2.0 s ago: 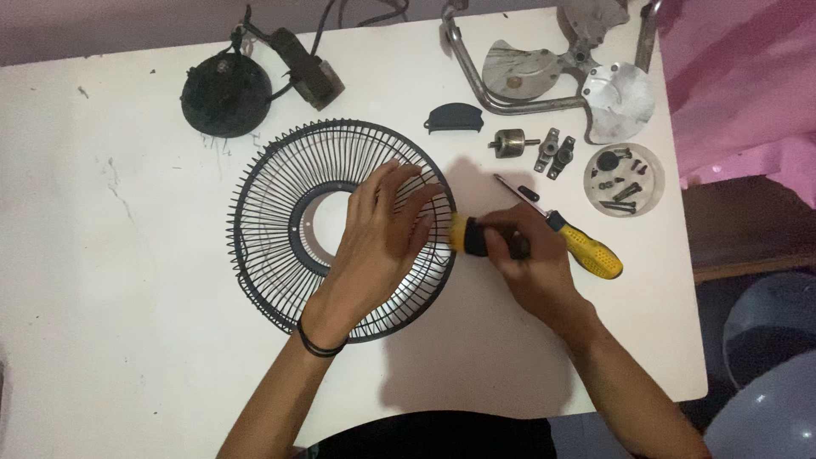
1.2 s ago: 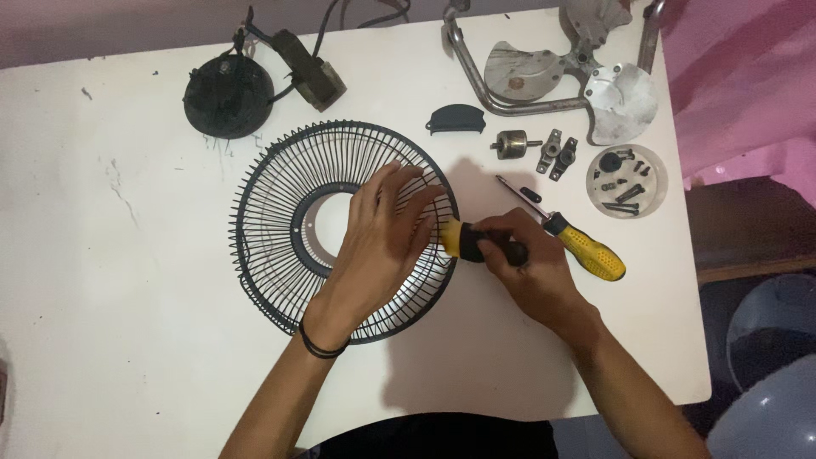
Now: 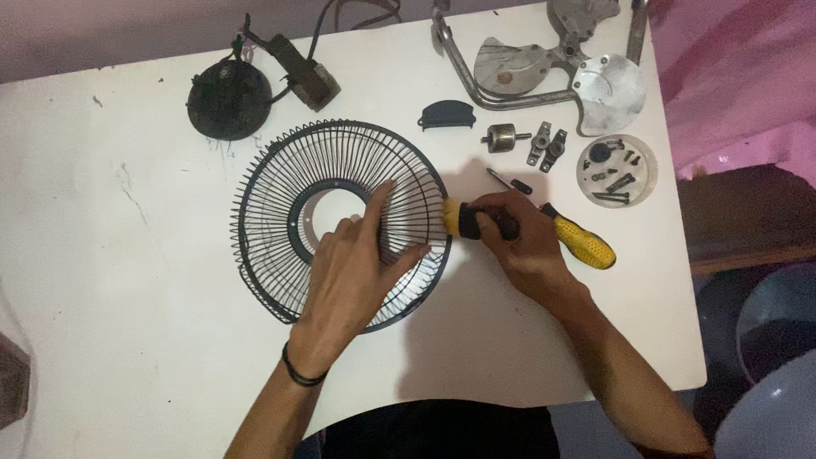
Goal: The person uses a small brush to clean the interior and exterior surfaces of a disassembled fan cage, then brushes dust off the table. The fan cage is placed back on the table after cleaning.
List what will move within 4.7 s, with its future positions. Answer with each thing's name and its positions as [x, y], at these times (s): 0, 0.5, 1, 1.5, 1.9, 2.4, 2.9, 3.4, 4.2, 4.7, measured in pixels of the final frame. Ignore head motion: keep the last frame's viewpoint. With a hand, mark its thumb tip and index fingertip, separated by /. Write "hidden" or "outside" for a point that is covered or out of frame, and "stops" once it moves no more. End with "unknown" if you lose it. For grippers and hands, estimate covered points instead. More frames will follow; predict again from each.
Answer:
small black brush with yellow bristles: [476, 221] [467, 231] [473, 225] [470, 228] [474, 231] [465, 239] [468, 242] [475, 227] stops
left hand: [427, 253]/[385, 185] [419, 265]/[389, 186] [421, 194]/[414, 160] [419, 195]/[414, 158] [422, 194]/[417, 158] [425, 197]/[418, 160] [423, 193]/[418, 158] [423, 194]/[418, 159] [422, 194]/[417, 159] [428, 201]/[416, 162]
right hand: [483, 226]/[481, 212] [473, 233]/[473, 214] [472, 225]/[475, 208] [474, 234]/[474, 213] [479, 240]/[477, 217] [469, 245]/[466, 227] [472, 245]/[469, 225] [484, 234]/[483, 218] [479, 231]/[479, 212] [482, 228]/[483, 215]

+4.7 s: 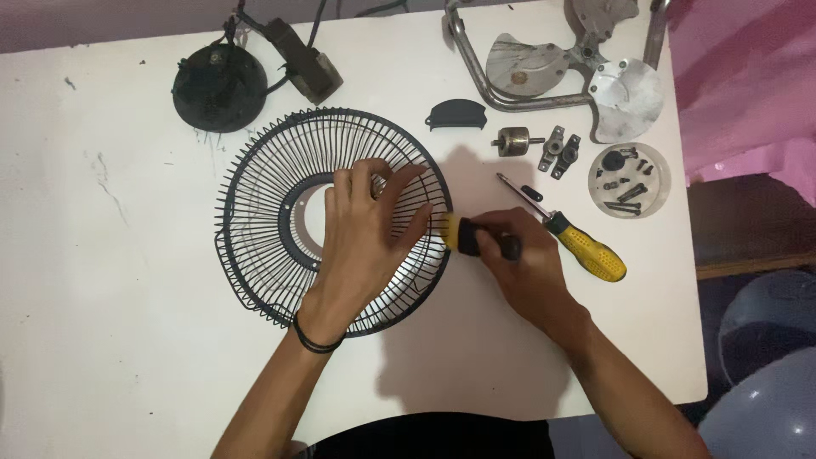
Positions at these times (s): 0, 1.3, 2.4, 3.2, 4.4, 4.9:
small black brush with yellow bristles: [476, 238] [470, 243] [474, 223] [475, 222] [477, 224] [480, 229]
left hand: [430, 214]/[419, 172] [433, 215]/[418, 174] [436, 264]/[413, 177] [433, 277]/[424, 190] [434, 210]/[432, 178] [415, 232]/[376, 169]
right hand: [484, 240]/[485, 227] [473, 247]/[476, 226] [478, 220]/[479, 205] [482, 223]/[483, 205] [479, 223]/[481, 208] [484, 230]/[486, 211]

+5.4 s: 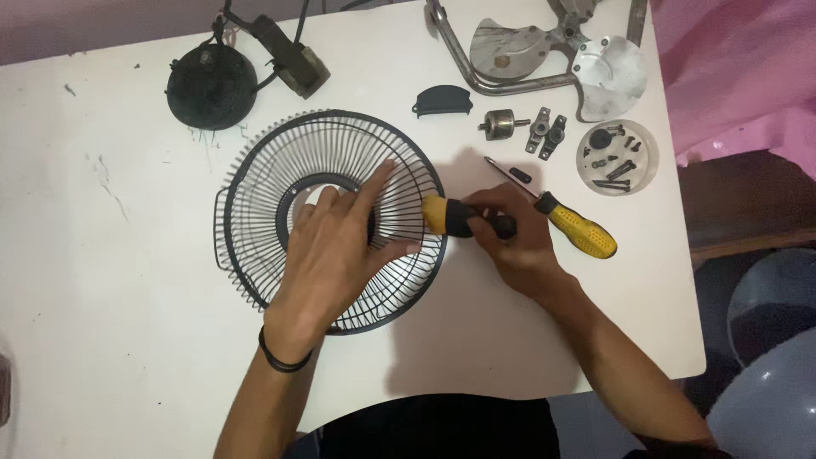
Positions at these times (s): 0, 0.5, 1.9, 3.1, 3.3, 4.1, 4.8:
small black brush with yellow bristles: [465, 219] [465, 212] [462, 225] [443, 277] [416, 324] [406, 332] [465, 251]
left hand: [420, 259]/[385, 168] [415, 262]/[393, 171] [411, 265]/[390, 173] [413, 265]/[391, 176] [416, 261]/[391, 174] [417, 259]/[395, 179] [418, 259]/[396, 182]
right hand: [468, 222]/[468, 199] [471, 213]/[471, 197] [462, 220]/[462, 214] [435, 277]/[440, 264] [410, 332]/[411, 322] [410, 331]/[421, 318] [465, 248]/[476, 243]

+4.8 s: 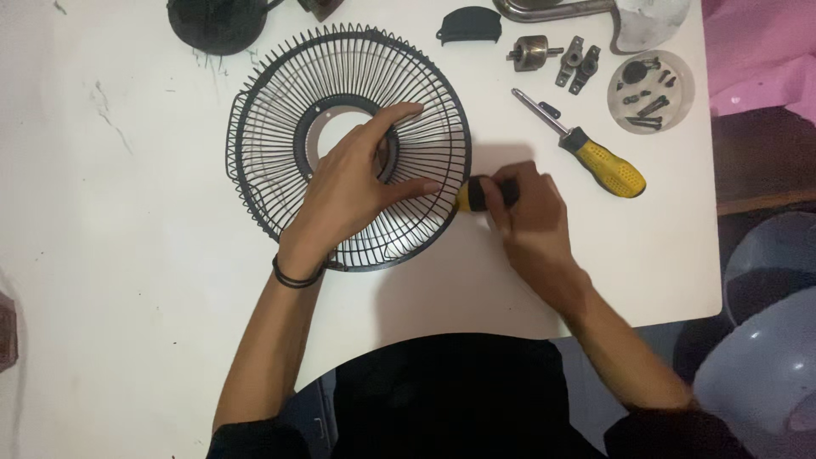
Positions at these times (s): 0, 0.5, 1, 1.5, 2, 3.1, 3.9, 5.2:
black wire fan cage: [351, 148] [354, 147] [348, 147] [340, 148] [340, 145] [336, 148] [333, 145] [330, 143]
small black brush with yellow bristles: [485, 193] [489, 123] [489, 126] [479, 133] [478, 136] [477, 143] [479, 144] [467, 154]
left hand: [437, 198]/[416, 115] [437, 203]/[415, 114] [429, 208]/[410, 112] [413, 216]/[399, 122] [407, 219]/[396, 127] [432, 196]/[402, 116] [418, 212]/[400, 122] [414, 210]/[411, 112]
right hand: [485, 189]/[496, 184] [497, 116]/[507, 104] [495, 114]/[504, 109] [484, 127]/[494, 117] [486, 125]/[497, 119] [480, 139]/[485, 123] [477, 146]/[483, 126] [465, 155]/[468, 131]

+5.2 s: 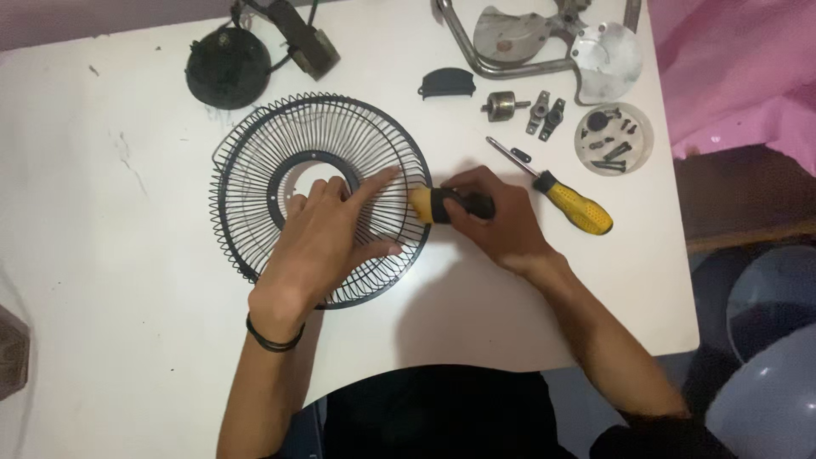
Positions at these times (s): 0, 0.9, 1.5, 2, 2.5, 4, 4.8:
small black brush with yellow bristles: [449, 205] [461, 203] [456, 205] [454, 208] [456, 206] [462, 195] [459, 201]
left hand: [399, 259]/[394, 170] [404, 257]/[412, 161] [406, 256]/[412, 161] [407, 255]/[413, 155] stops
right hand: [447, 206]/[449, 184] [456, 207]/[459, 190] [456, 210]/[462, 196] [452, 210]/[456, 188] [455, 208]/[460, 191] [462, 200]/[466, 180] [458, 204]/[464, 183]

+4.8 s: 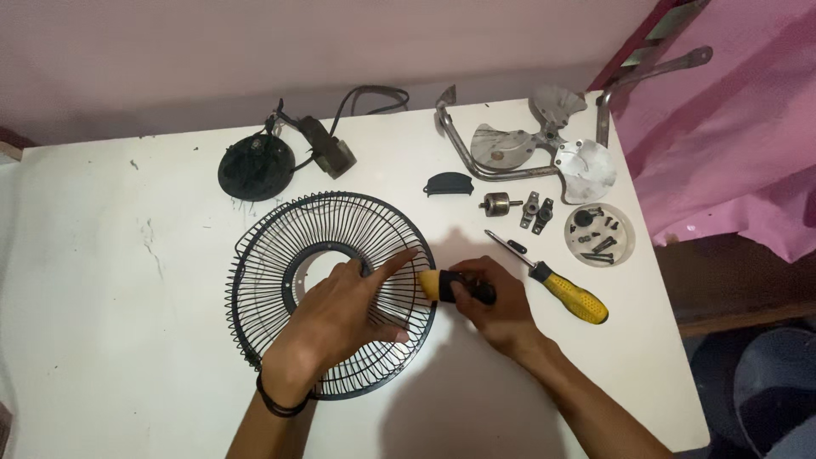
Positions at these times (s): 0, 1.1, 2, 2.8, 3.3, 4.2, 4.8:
small black brush with yellow bristles: [454, 287] [451, 287] [452, 306] [453, 310] [448, 288] [457, 285] [457, 289]
right hand: [454, 291]/[458, 270] [450, 292]/[454, 278] [446, 302]/[448, 295] [455, 303]/[453, 294] [451, 300]/[452, 272] [458, 293]/[459, 270] [453, 288]/[450, 277]

